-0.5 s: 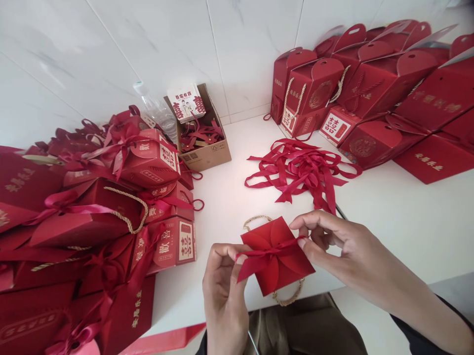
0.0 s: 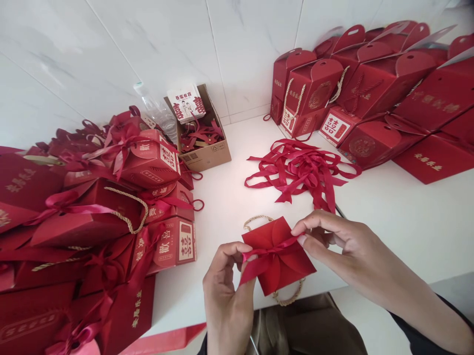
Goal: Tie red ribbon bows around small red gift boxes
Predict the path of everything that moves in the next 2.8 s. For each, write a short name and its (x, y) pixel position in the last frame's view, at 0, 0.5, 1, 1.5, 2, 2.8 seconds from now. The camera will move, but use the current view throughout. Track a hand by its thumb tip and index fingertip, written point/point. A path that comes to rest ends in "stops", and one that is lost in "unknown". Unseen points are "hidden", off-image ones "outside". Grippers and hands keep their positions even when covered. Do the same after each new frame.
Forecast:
left hand: (255, 256)/(249, 254) (246, 248)/(242, 252) (246, 254)/(236, 240) (250, 276)/(256, 277) (240, 282)/(246, 288) (251, 269)/(250, 256)
right hand: (301, 235)/(295, 239) (303, 236)/(301, 240) (307, 233)/(303, 222) (302, 240)/(308, 249) (307, 239)/(314, 249) (279, 242)/(269, 225)

